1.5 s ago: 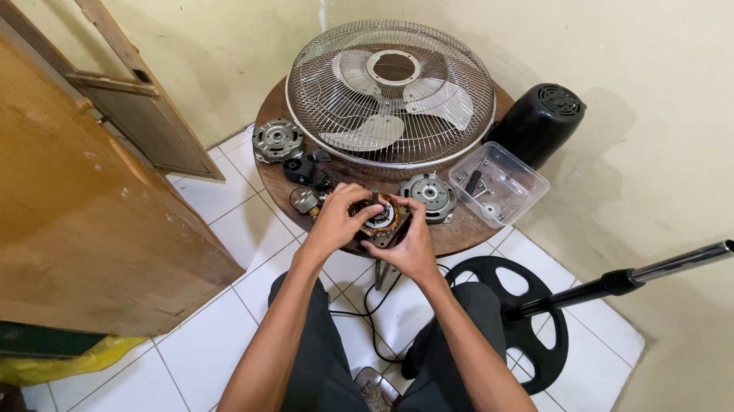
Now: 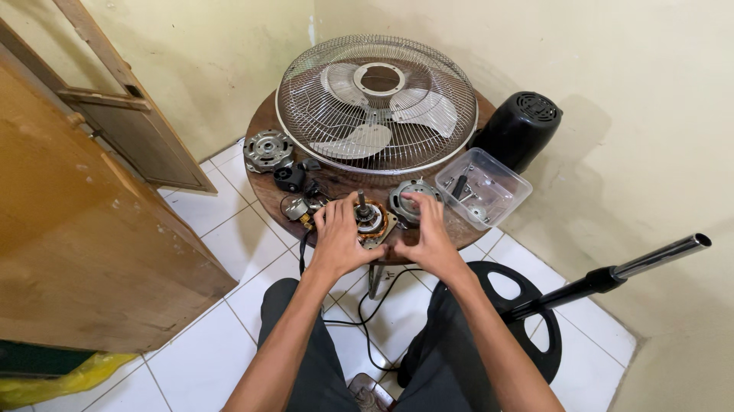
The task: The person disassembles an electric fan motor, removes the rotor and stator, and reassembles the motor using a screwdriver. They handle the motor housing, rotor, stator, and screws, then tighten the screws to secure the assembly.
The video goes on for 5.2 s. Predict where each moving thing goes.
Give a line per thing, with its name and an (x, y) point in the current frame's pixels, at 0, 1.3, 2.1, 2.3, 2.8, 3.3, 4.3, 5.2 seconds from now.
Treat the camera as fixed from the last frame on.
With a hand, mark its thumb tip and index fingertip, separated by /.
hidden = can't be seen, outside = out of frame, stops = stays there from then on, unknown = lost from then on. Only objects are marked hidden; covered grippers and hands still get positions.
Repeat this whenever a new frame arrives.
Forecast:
copper-wound motor stator with rotor shaft: (369, 221) (369, 218) (355, 207) (351, 200) (354, 196) (365, 202) (365, 196) (365, 206)
silver rear motor end cover: (414, 200) (409, 199) (421, 203) (410, 211) (382, 214) (388, 217) (386, 213) (392, 210)
left hand: (383, 251)/(353, 194) (383, 246)/(359, 189) (377, 221)/(351, 188) (370, 205)/(346, 179) (373, 203)/(348, 175) (385, 217)/(358, 176) (383, 212)/(360, 173) (380, 232)/(358, 178)
right hand: (397, 245)/(405, 198) (394, 219)/(416, 187) (451, 200)/(424, 190) (444, 207)/(416, 199) (405, 209)/(385, 199) (404, 211)/(380, 204) (394, 232)/(399, 197) (407, 211)/(389, 188)

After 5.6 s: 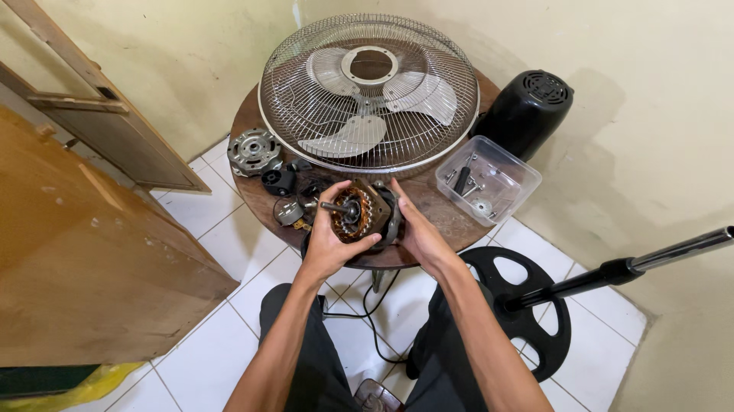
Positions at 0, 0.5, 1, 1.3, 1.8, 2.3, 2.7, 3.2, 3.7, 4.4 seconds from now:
copper-wound motor stator with rotor shaft: (359, 213) (367, 219) (370, 221) (370, 219) (376, 219) (376, 224) (374, 226) (367, 216) (376, 216) (377, 216)
silver rear motor end cover: (389, 214) (393, 219) (397, 220) (396, 216) (399, 218) (401, 227) (400, 229) (383, 241) (376, 242) (377, 240)
left hand: (380, 239)/(349, 183) (386, 248)/(357, 186) (388, 253)/(367, 185) (385, 250)/(366, 182) (390, 251)/(370, 178) (385, 261)/(374, 193) (384, 262)/(371, 195) (369, 243)/(348, 166) (344, 223)/(361, 196) (328, 249)/(345, 213)
right hand: (404, 197)/(392, 180) (404, 189)/(389, 174) (413, 194)/(390, 178) (411, 194)/(391, 177) (382, 217)/(393, 195) (409, 200)/(389, 193) (401, 204)/(384, 192) (381, 204)/(383, 191) (393, 196)/(394, 190) (392, 197)/(387, 190)

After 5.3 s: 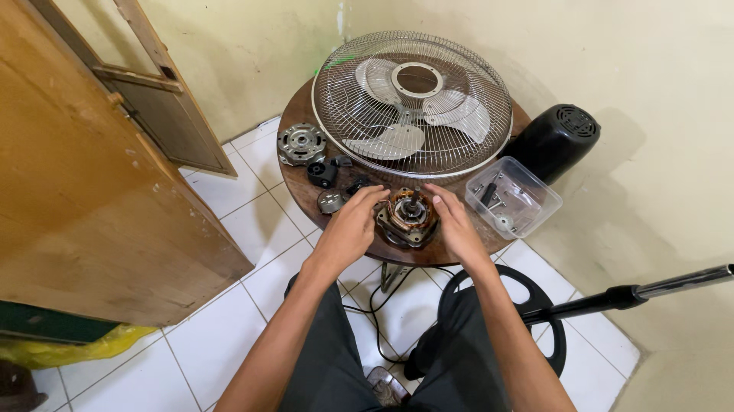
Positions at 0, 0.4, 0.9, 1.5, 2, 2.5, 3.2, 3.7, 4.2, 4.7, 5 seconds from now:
slotted silver front motor end cover: (302, 144) (302, 144) (304, 135) (304, 134) (319, 112) (404, 127) (439, 171) (437, 160) (435, 191) (399, 202) (379, 171)
left hand: (367, 216)/(386, 192) (343, 187)/(358, 170) (283, 137)/(288, 114) (295, 139)/(282, 119) (324, 122)/(274, 57) (375, 153)/(364, 107) (403, 195)/(400, 164) (401, 184)/(410, 188) (396, 176)/(396, 160) (411, 249)/(412, 165) (387, 187)/(375, 152)
right hand: (438, 199)/(427, 188) (405, 161)/(397, 146) (314, 142)/(315, 119) (306, 139)/(314, 124) (339, 94)/(325, 99) (443, 145)/(440, 119) (493, 188)/(496, 159) (481, 202)/(484, 159) (495, 180)/(477, 172) (449, 181)/(427, 180) (418, 216)/(418, 196)

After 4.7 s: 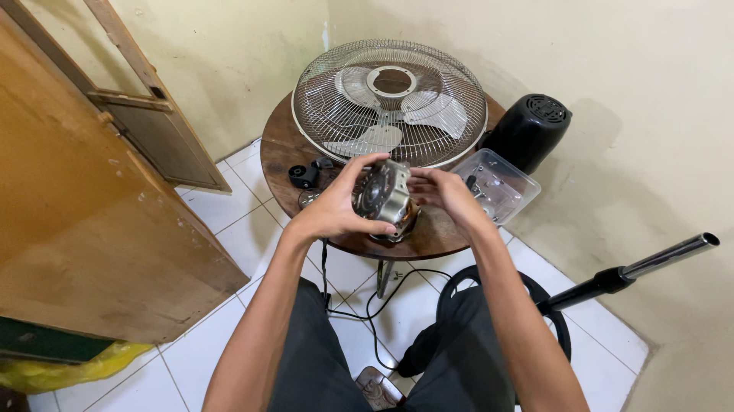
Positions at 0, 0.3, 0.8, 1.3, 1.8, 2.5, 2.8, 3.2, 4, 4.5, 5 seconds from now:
copper-wound motor stator with rotor shaft: (401, 220) (388, 208) (398, 218) (401, 231) (407, 233) (392, 219) (393, 218) (394, 217) (392, 215) (390, 219) (392, 227)
silver rear motor end cover: (392, 237) (387, 230) (391, 236) hidden hidden (407, 218) (406, 216) (406, 216) (402, 213) (401, 219) hidden
slotted silver front motor end cover: (382, 192) (364, 166) (378, 188) (387, 194) (390, 211) (375, 219) (372, 218) (374, 216) (373, 215) (371, 218) (389, 215)
left hand: (392, 234)/(390, 154) (368, 178)/(358, 148) (393, 209)/(370, 156) (406, 223)/(374, 161) (408, 239)/(376, 181) (389, 242)/(363, 186) (384, 242)/(359, 186) (388, 244)/(359, 186) (385, 247)/(359, 186) (381, 248)/(362, 189) (396, 254)/(382, 196)
right hand: (432, 172)/(412, 174) (405, 208)/(405, 191) (398, 220)/(411, 194) (395, 234)/(410, 204) (397, 239)/(409, 209) (391, 244)/(408, 207) (390, 247)/(407, 206) (393, 244)/(408, 206) (392, 244)/(406, 204) (400, 247)/(407, 211) (405, 209)/(410, 208)

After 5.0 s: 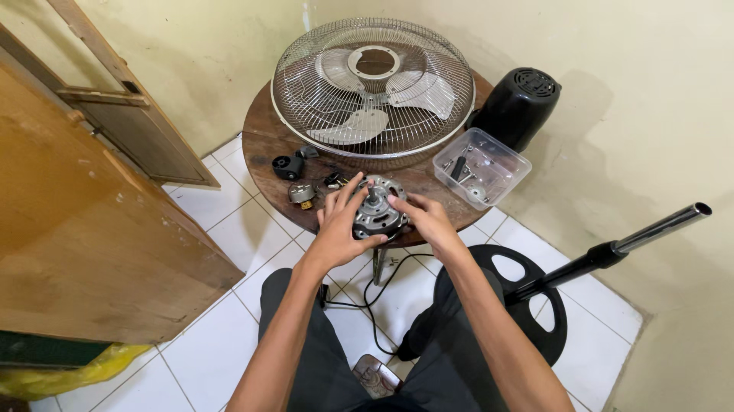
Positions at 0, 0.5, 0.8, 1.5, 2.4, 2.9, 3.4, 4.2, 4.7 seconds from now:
copper-wound motor stator with rotor shaft: (381, 219) (381, 215) (382, 214) (384, 205) (386, 201) (384, 201) (381, 201) (382, 194) (382, 194)
slotted silver front motor end cover: (377, 206) (379, 202) (381, 204) (383, 197) (386, 190) (383, 189) stops
left hand: (387, 245)/(369, 186) (357, 199)/(342, 194) (364, 200)/(344, 200) (368, 197)/(340, 198) (367, 182)/(370, 163) (365, 183)/(371, 165) (362, 185)/(363, 160) (455, 171)/(470, 158) (488, 198)/(488, 187)
right hand: (393, 199)/(399, 197) (402, 192)/(401, 198) (405, 198)/(406, 196) (410, 194)/(410, 189) (403, 191)/(411, 188) (411, 192)/(410, 186) (415, 198)/(410, 183) (516, 180)/(507, 161) (513, 173)/(501, 166)

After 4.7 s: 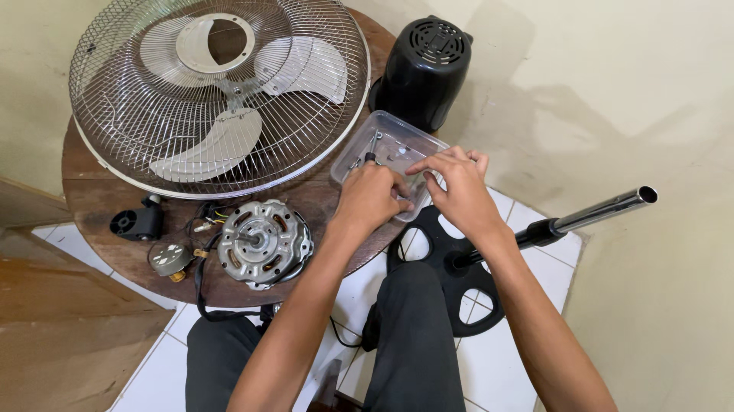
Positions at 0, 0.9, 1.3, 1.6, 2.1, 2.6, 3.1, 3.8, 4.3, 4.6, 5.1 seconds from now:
small metal screw: hidden (350, 225) (301, 303) (301, 304) (293, 294) (286, 278) (283, 278) (282, 288) (279, 273) (284, 257) (279, 262)
left hand: (406, 210)/(404, 195) (342, 235)/(342, 213) (292, 318)/(279, 287) (291, 317)/(265, 299) (280, 304)/(250, 304) (271, 290)/(242, 290) (264, 293)/(233, 299) (268, 305)/(243, 304) (266, 284)/(240, 273) (264, 267)/(239, 256) (265, 262)/(242, 252)
right hand: (426, 179)/(411, 173) (362, 231)/(357, 207) (313, 307)/(307, 290) (307, 310)/(306, 292) (309, 298)/(301, 285) (323, 269)/(303, 269) (319, 266)/(302, 266) (294, 284)/(292, 259) (296, 272)/(292, 254) (299, 245)/(293, 238) (294, 254)/(286, 244)

